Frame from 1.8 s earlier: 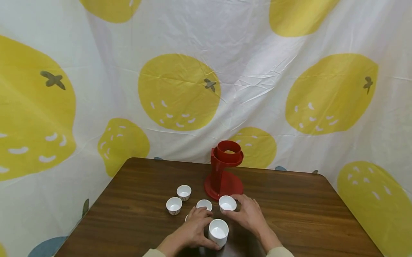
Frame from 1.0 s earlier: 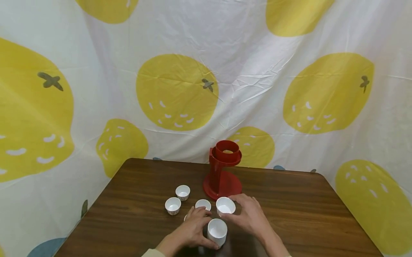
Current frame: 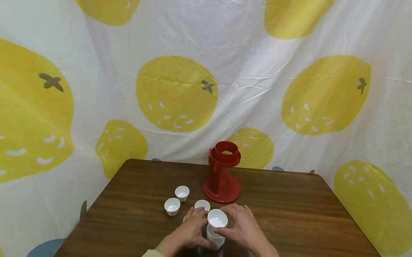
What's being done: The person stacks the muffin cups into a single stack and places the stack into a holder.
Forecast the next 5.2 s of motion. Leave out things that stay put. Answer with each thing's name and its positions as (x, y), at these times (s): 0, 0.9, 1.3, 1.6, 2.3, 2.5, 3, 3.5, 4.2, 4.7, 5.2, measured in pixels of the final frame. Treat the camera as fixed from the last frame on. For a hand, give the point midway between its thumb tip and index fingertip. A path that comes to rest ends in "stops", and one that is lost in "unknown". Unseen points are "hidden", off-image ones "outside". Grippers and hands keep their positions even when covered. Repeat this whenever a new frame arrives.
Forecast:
white paper muffin cup: (218, 220) (217, 229) stops
white paper muffin cup: (172, 206) (172, 206) (172, 206) (172, 206) (172, 206) (172, 206) (172, 206) (172, 206) (171, 206) (170, 203) (178, 197)
left hand: (217, 229) (217, 230) (215, 229) (208, 218) (185, 203) (180, 200) (177, 200) (177, 201) (178, 202) (177, 198) (184, 193)
right hand: (218, 215) (219, 222) (219, 223) (217, 224) (217, 226) (217, 226) (217, 231) (215, 227) stops

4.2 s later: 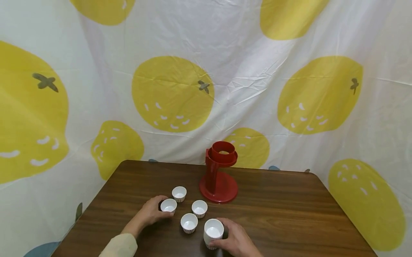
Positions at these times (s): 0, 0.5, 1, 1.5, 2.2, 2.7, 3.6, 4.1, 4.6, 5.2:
white paper muffin cup: (169, 206) (167, 204) (175, 198) (187, 200) (200, 208) (208, 215) (215, 223) (214, 227) stops
left hand: (175, 202) (175, 199) (181, 193) (194, 196) (206, 204) (212, 211) (218, 218) (217, 217) (211, 213) (199, 209)

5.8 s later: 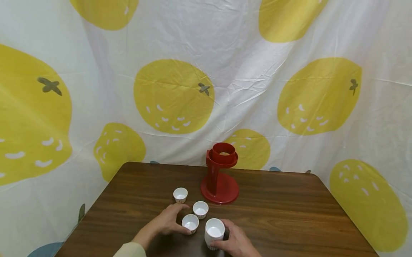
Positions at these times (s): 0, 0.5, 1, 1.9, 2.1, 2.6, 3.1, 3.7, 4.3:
white paper muffin cup: (191, 223) (191, 223) (190, 222) (189, 216) (191, 214) (201, 209) (208, 212) (213, 219) (215, 223)
left hand: (193, 214) (194, 217) (194, 218) (194, 212) (196, 211) (205, 206) (211, 208) (215, 215) (216, 219)

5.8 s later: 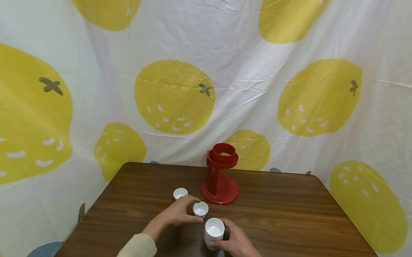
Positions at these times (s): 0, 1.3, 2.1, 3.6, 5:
white paper muffin cup: (201, 209) (201, 209) (201, 209) (202, 204) (213, 215)
left hand: (203, 206) (203, 205) (204, 205) (205, 201) (215, 211)

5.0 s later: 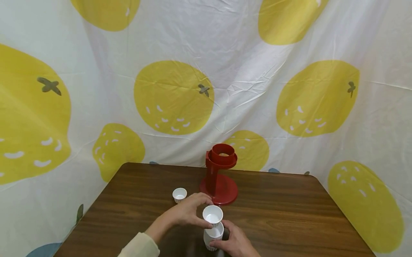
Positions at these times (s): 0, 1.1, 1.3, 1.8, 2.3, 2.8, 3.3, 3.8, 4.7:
white paper muffin cup: (212, 216) (215, 225) stops
left hand: (214, 212) (216, 220) (217, 221) (215, 221) (215, 218) (212, 212) (209, 209) (204, 205) (190, 193)

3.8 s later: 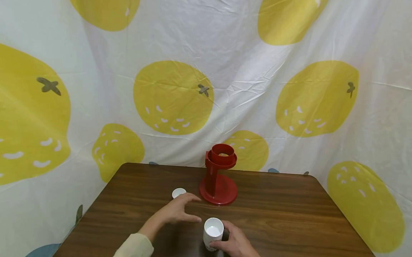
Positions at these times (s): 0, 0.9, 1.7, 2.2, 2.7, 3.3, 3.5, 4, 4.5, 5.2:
white paper muffin cup: (178, 193) (178, 193) (179, 195) (179, 195) (179, 195) (183, 192) (187, 191) (192, 191) (200, 193) (210, 203)
left hand: (204, 205) (189, 193) (183, 190) (184, 191) (183, 192) (187, 189) (190, 188) (196, 188) (203, 191) (213, 200)

